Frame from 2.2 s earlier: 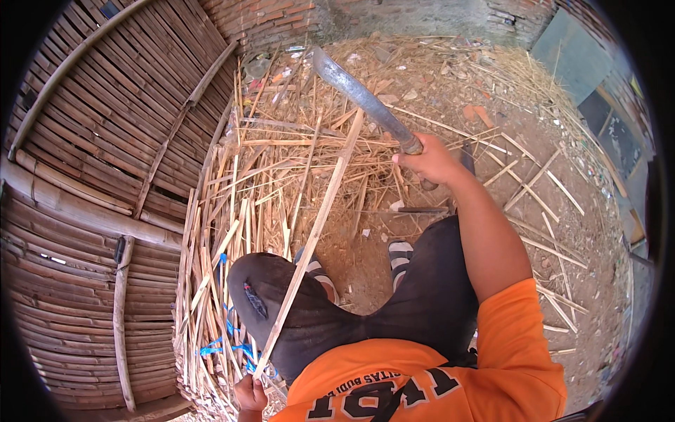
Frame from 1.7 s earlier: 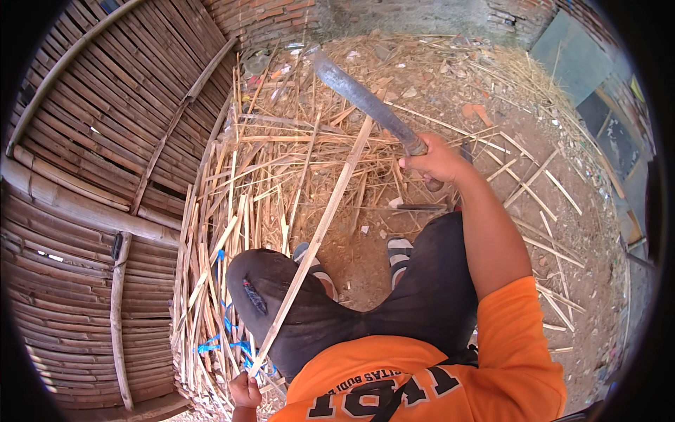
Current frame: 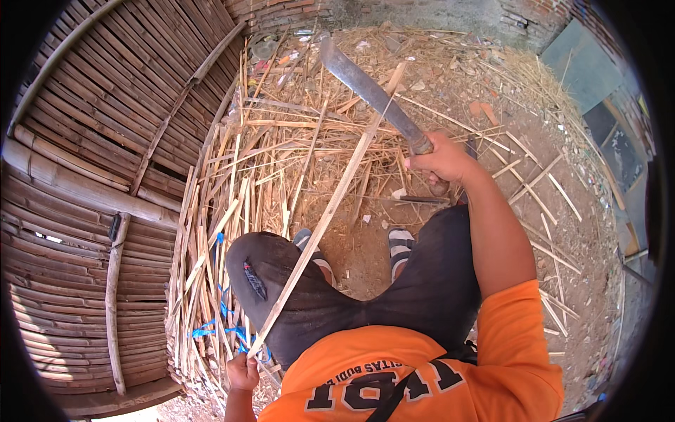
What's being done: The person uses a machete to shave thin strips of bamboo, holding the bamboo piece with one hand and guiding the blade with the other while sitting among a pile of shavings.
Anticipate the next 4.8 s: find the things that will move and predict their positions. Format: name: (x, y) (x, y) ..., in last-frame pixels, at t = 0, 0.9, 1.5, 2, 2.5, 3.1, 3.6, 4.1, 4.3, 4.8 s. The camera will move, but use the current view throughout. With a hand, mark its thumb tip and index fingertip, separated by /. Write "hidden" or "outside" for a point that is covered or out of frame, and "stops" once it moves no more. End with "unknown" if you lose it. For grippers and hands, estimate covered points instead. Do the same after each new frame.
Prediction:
machete: (388, 108) (379, 119) (402, 102) (382, 114) (390, 108) (395, 98) (386, 103) (369, 127) (350, 176) (397, 55)
long bamboo strip: (329, 213) (324, 212) (321, 213) (334, 197) (334, 195) (331, 186) (328, 184) (325, 182) (322, 183) (262, 66)
left hand: (255, 358)/(251, 364) (246, 356)/(243, 363) (247, 355)/(243, 363) (254, 349)/(250, 357) (252, 348)/(252, 355) (254, 342)/(253, 352) (256, 339)/(252, 351) (259, 336)/(255, 347) (256, 330)/(256, 342) (232, 248)/(240, 263)
right hand: (405, 166)/(415, 156) (401, 177)/(410, 168) (410, 157)/(409, 147) (404, 176)/(407, 168) (406, 169)/(410, 160) (404, 166)/(411, 159) (405, 169)/(408, 157) (397, 183)/(398, 172) (387, 211)/(393, 197) (370, 97)/(380, 103)

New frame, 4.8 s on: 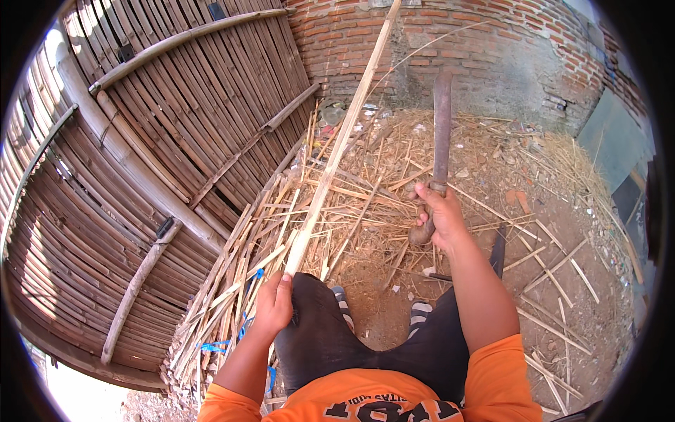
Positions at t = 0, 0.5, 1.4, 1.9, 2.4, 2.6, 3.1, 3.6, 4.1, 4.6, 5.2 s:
machete: (442, 153) (444, 122) (415, 144) (387, 156) (385, 205) (359, 232) (349, 235) (352, 225) (365, 210) (369, 200) (366, 209)
long bamboo strip: (342, 142) (433, 100) (325, 94) (292, 187) (322, 201) (315, 189) (318, 201) (334, 206) (339, 222) (341, 226) (338, 239)
left hand: (285, 277)/(286, 291) (380, 197)/(372, 209) (269, 126)/(247, 100) (207, 200)/(205, 191) (265, 283)/(262, 300) (259, 285)/(272, 307) (271, 307)/(282, 326) (285, 320)/(290, 335) (283, 330)/(280, 344) (280, 334)/(273, 348) (272, 348)/(271, 363)
right hand: (418, 184)/(424, 190) (411, 156)/(423, 158) (411, 190)/(417, 182) (406, 191)/(411, 182) (398, 227)/(402, 206) (402, 240)/(399, 221) (395, 242)/(393, 225) (393, 240)/(392, 222) (398, 230)/(401, 214) (398, 221)/(408, 211) (394, 232)/(402, 221)

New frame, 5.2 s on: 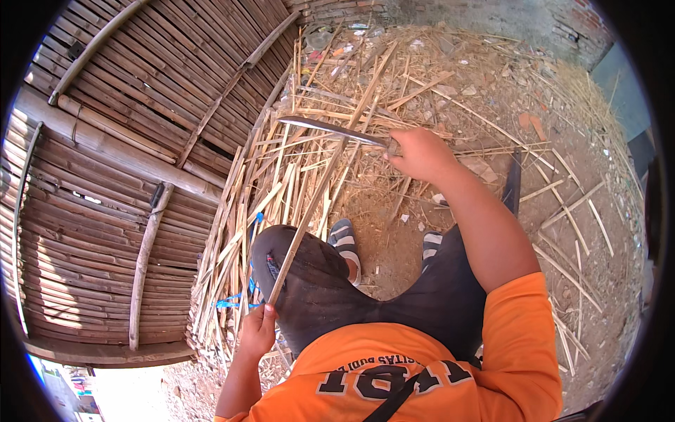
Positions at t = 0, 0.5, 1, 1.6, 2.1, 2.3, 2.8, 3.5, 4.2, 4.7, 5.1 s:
machete: (353, 135) (341, 162) (341, 164) (324, 190) (330, 187) (365, 113) (368, 127) (331, 193) (367, 143) (358, 151) (354, 150)
long bamboo strip: (328, 172) (326, 189) (333, 190) (336, 188) (339, 183) (337, 185) (348, 187) (334, 192) (337, 200) (335, 200) (324, 183)
left hand: (270, 305)/(274, 320) (274, 319)/(282, 335) (278, 320)/(279, 334) (275, 319)/(277, 333) stops
right hand: (390, 159)/(398, 145) (386, 175)/(389, 163) (386, 180)/(387, 169) (376, 199)/(378, 184) (383, 189)/(383, 172) (396, 148)/(404, 135) (410, 149)/(415, 135) (388, 194)/(389, 173) (404, 174)/(409, 161) (397, 184)/(403, 171) (395, 180)/(395, 162)

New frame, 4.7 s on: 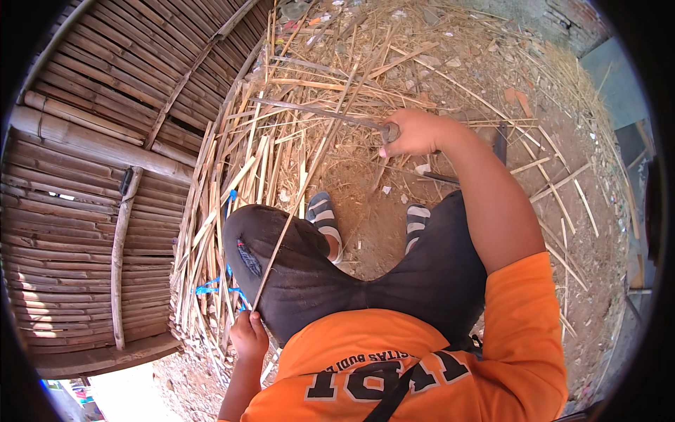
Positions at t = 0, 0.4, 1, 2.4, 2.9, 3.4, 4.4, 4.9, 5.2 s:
machete: (337, 116) (333, 115) (311, 125) (302, 156) (300, 175) (294, 205) (303, 130) (289, 186) (313, 106)
long bamboo strip: (312, 171) (300, 153) (306, 154) (313, 173) (317, 174) (319, 169) (298, 158) (301, 163) (301, 167)
right hand: (383, 153)/(388, 138) (380, 148)/(379, 128) (363, 144)/(371, 126) (359, 163)/(364, 145) (356, 170)/(359, 152) (351, 189)/(354, 167) (362, 158)/(366, 131) (352, 167)/(350, 159) (366, 136)/(365, 125)

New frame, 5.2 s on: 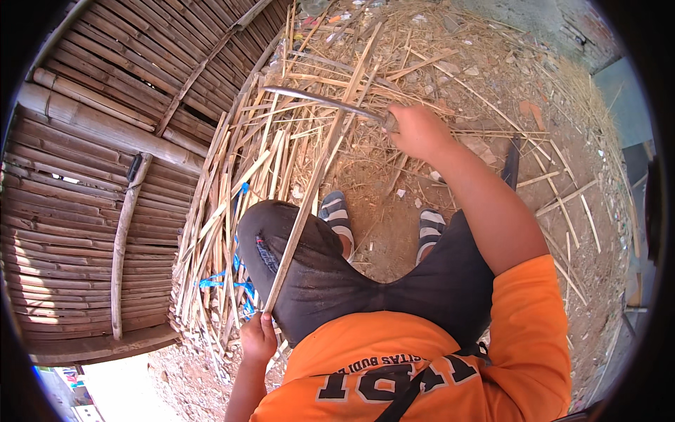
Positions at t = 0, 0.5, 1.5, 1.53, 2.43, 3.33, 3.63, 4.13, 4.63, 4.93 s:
machete: (340, 105) (339, 128) (307, 216) (311, 194) (328, 149) (338, 117) (319, 183) (321, 177) (333, 139) (327, 156)
long bamboo strip: (320, 166) (333, 180) (340, 162) (338, 160) (334, 154) stops
right hand: (391, 140)/(390, 129) (398, 148)/(398, 136) (377, 191)/(376, 176) (378, 183)/(378, 168) (394, 164)/(390, 150) (397, 148)/(399, 136) (385, 183)/(385, 166) (391, 180)/(389, 167) (396, 159)/(398, 144) (394, 164)/(392, 149)

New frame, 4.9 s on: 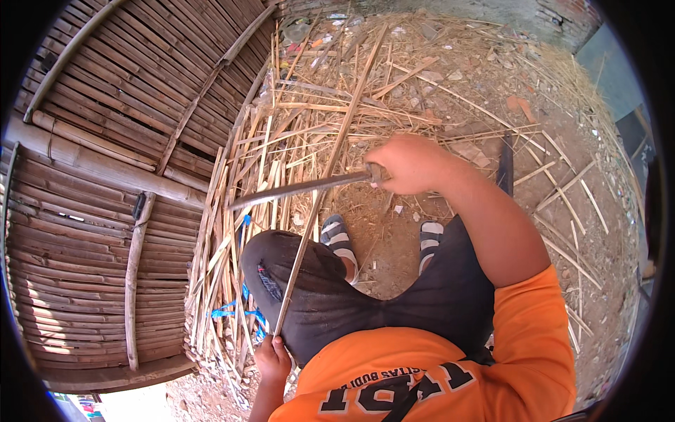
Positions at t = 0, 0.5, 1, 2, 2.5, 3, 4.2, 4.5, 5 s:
machete: (316, 185) (310, 225) (306, 223) (313, 233) (306, 247) (313, 194) (314, 241) (346, 115) (345, 108)
right hand: (381, 185)/(378, 170) (377, 201)/(368, 189) (368, 207)/(363, 191) (374, 210)/(369, 192) (363, 215)/(360, 199) (375, 185)/(373, 169) (371, 219)/(365, 202) (388, 151)/(392, 134) (389, 150)/(391, 135)

